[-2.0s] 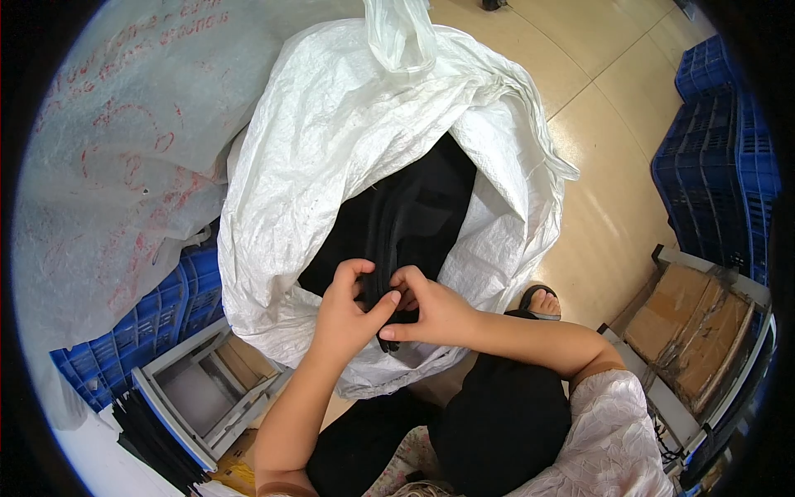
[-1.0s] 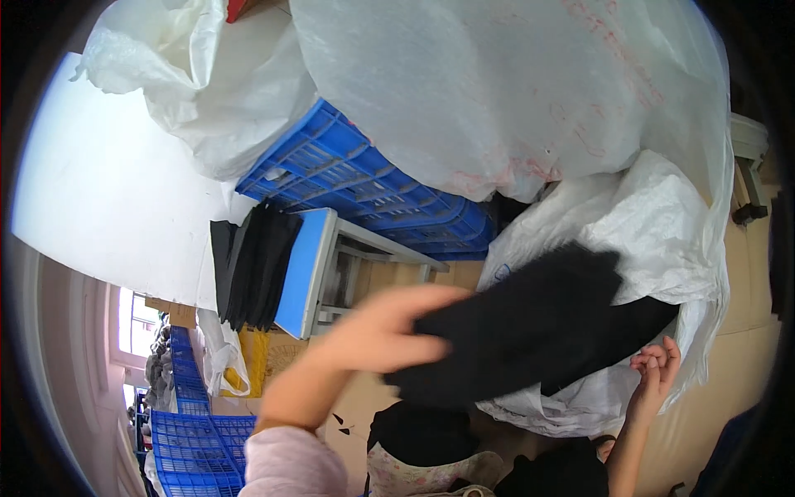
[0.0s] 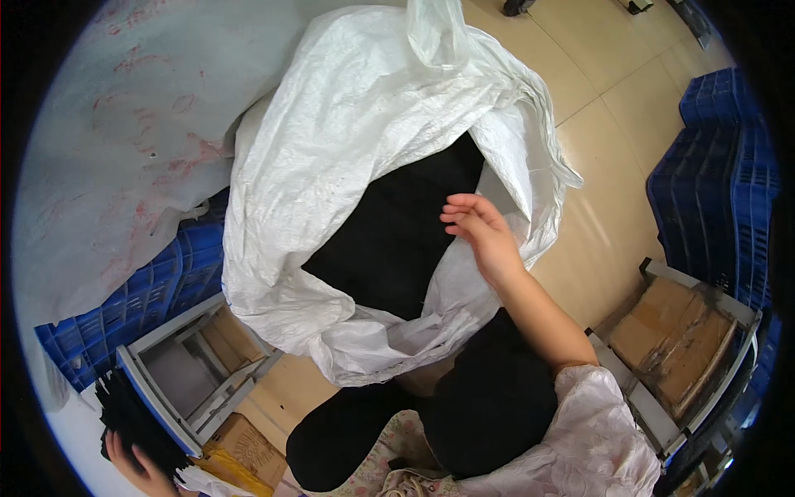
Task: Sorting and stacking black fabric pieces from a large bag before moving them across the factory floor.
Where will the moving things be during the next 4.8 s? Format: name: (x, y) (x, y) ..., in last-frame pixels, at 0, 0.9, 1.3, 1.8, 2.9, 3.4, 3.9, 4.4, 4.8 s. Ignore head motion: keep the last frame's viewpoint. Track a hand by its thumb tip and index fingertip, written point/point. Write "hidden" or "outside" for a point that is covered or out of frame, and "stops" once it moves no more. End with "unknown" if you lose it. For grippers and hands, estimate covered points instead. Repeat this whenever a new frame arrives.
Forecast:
large white woven sack: (379, 155) (359, 91) (349, 92) (344, 95) (343, 108) (360, 111) (384, 111) (391, 111) (396, 112)
thick bundle of black fabric pieces: hidden (415, 146) (424, 142) (431, 148) (439, 178) (443, 219) (401, 249) (394, 205) (397, 189)
left hand: (137, 446)/(118, 433) (212, 198)/(202, 137) (267, 201)/(220, 144) (263, 197)/(229, 152) (274, 200)/(259, 146) (297, 204)/(275, 147) (297, 206)/(272, 154) unknown
right hand: (460, 214)/(453, 199) (433, 141)/(445, 116) (454, 116)/(476, 95) (470, 116)/(476, 87) (474, 162)/(490, 148) (446, 231)/(452, 213) (371, 297)/(378, 271) (385, 165)/(392, 139) (409, 158)/(432, 143)

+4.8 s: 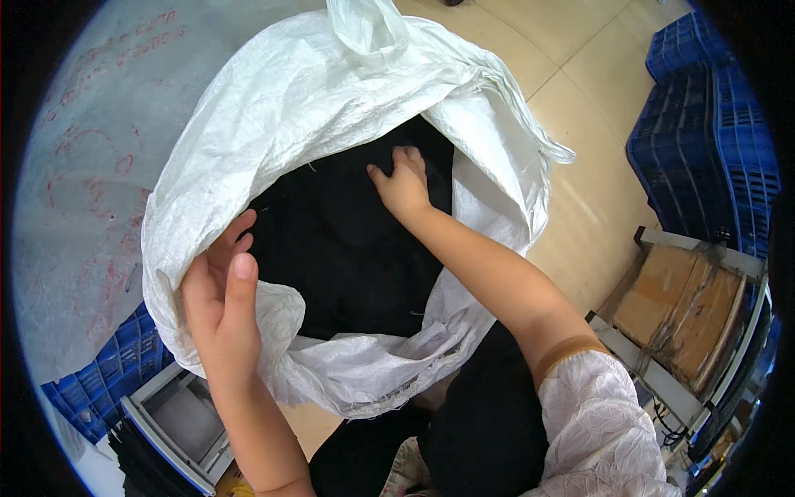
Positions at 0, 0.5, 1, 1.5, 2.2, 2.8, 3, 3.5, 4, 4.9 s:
large white woven sack: (342, 127) (346, 128) (346, 128) (353, 153) stops
thick bundle of black fabric pieces: (366, 205) (365, 197) (365, 202) (391, 245) (393, 245) (347, 265) (344, 260) (387, 259) stops
left hand: (245, 252)/(217, 205) (252, 251)/(223, 205) (253, 250)/(227, 207) (393, 294)/(370, 261) (399, 292)/(356, 248) (349, 308)/(321, 268) (351, 312)/(321, 266) (365, 291)/(353, 273) (377, 290)/(363, 272) (375, 285)/(349, 248)
right hand: (371, 171)/(394, 151) (373, 166)/(411, 141) (365, 181)/(407, 154) (385, 270)/(409, 234) (399, 276)/(395, 236) (389, 350)/(360, 280) (390, 352)/(363, 285) (404, 320)/(401, 249) (405, 309)/(409, 246) (405, 305)/(410, 241)

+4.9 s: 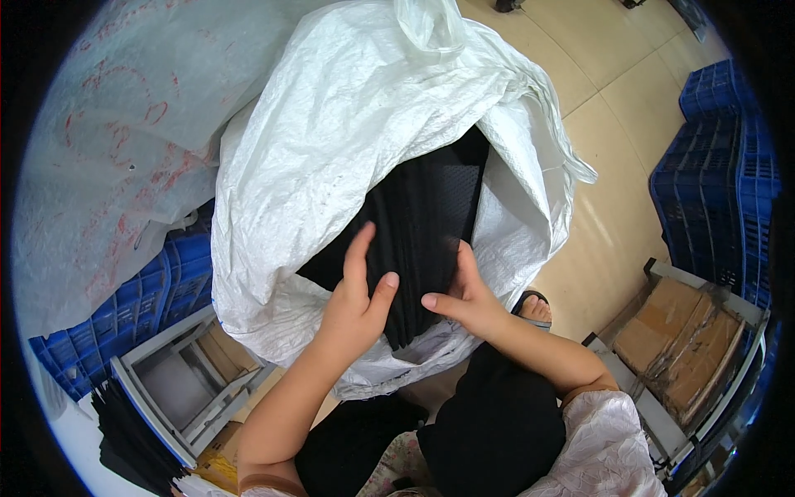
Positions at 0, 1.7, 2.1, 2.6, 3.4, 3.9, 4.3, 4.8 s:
thick bundle of black fabric pieces: (416, 248) (411, 245) (413, 245) (404, 244) (407, 244) (406, 244) (399, 245) (389, 241)
left hand: (397, 276)/(375, 234) (398, 290)/(391, 273) (389, 280)/(383, 252) (399, 274)/(379, 268) (401, 278)/(380, 267) (406, 284)/(380, 266) (410, 292)/(376, 265) (414, 296)/(353, 228)
right hand: (423, 300)/(436, 236) (424, 301)/(433, 236) (428, 303)/(432, 236) (423, 313)/(426, 244) (424, 312)/(428, 244) (424, 313)/(426, 244) (419, 317)/(422, 248) (409, 332)/(409, 252)

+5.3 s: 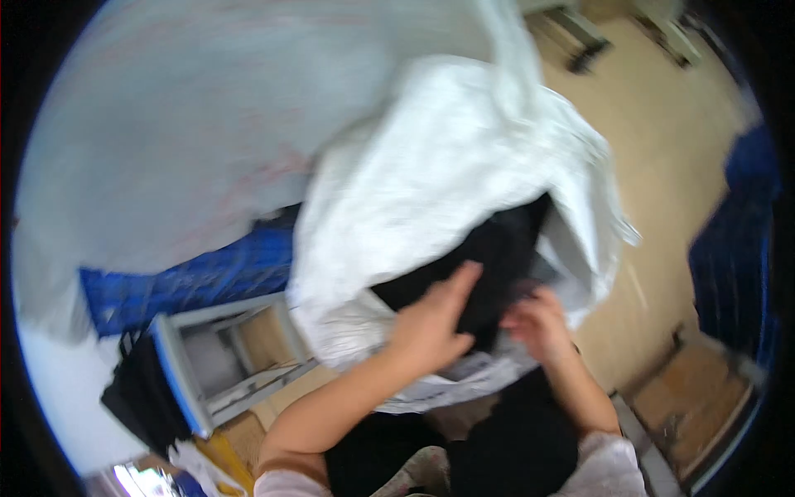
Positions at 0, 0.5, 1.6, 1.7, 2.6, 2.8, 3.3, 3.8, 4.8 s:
large white woven sack: (447, 217) (447, 217) (447, 217) (447, 217) (456, 158) (354, 104) (423, 123) (413, 126) (472, 189)
thick bundle of black fabric pieces: (491, 273) (159, 346) (123, 387) (121, 381) hidden hidden hidden hidden hidden
left hand: (465, 333)/(465, 261) (163, 421)/(103, 344) (133, 419)/(103, 394) (130, 413)/(104, 388) (400, 237)/(382, 195) (363, 202)/(379, 156) (357, 191)/(389, 155) (360, 197)/(377, 158) (453, 343)/(461, 286)
right hand: (524, 304)/(515, 284) (544, 277)/(537, 272) (500, 296)/(494, 290) (508, 295)/(502, 289) (489, 192)/(493, 163) (497, 99)/(487, 80) (441, 216)/(448, 222) (463, 125)/(456, 132) (466, 314)/(470, 289)

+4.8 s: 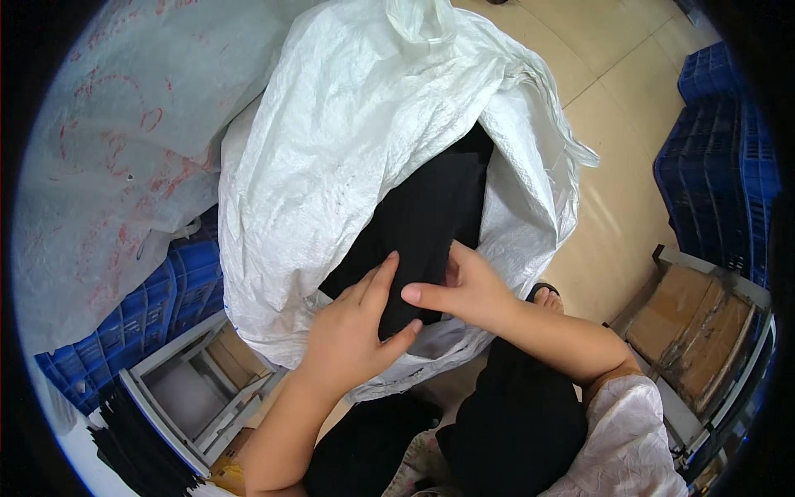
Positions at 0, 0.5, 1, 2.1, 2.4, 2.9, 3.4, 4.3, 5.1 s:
bundle of black fabric pieces: (416, 242) (410, 233) (410, 231) (409, 231) (406, 235) (419, 246) (276, 393) (129, 475) hidden
few black fabric pieces: hidden hidden hidden hidden hidden hidden (459, 231) (431, 242) (473, 219)
left hand: (403, 324)/(392, 258) (402, 312)/(383, 264) (403, 312)/(385, 263) (398, 307)/(384, 264) (401, 315)/(382, 266) (395, 312)/(387, 258) (241, 437)/(215, 396) (142, 493)/(132, 490) (109, 475)/(99, 471)
right hand: (404, 290)/(405, 259) (399, 301)/(401, 245) (398, 301)/(401, 244) (399, 297)/(399, 243) (401, 294)/(397, 246) (426, 270)/(417, 258) (484, 220)/(470, 200) (444, 249)/(435, 232) (482, 224)/(484, 179)

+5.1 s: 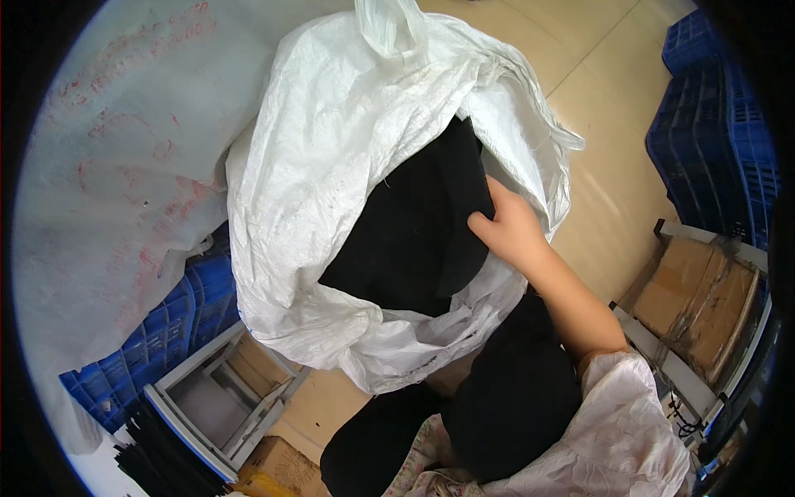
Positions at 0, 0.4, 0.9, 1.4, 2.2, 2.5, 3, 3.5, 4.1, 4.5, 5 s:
few black fabric pieces: (462, 211) (409, 193) (431, 233) (428, 245) hidden hidden hidden hidden hidden hidden hidden
large stack of black fabric pieces: (161, 457) (161, 457) (161, 457) (161, 457) (161, 457) (161, 457) (161, 457) (179, 476) outside (200, 496) (215, 479)
left hand: (137, 491)/(127, 489) (312, 418)/(311, 406) (433, 321)/(405, 270) (390, 312)/(383, 285) (376, 367)/(358, 357) (289, 478)/(283, 456) outside/(246, 494) unknown
right hand: (471, 215)/(469, 172) (421, 234)/(427, 175) (410, 259)/(404, 243) (412, 292)/(415, 276) (332, 228)/(332, 231) (421, 268)/(410, 260) (196, 494)/(187, 456) (173, 482)/(143, 449) outside/(146, 477) (178, 496)/(138, 462) (169, 495)/(151, 441)

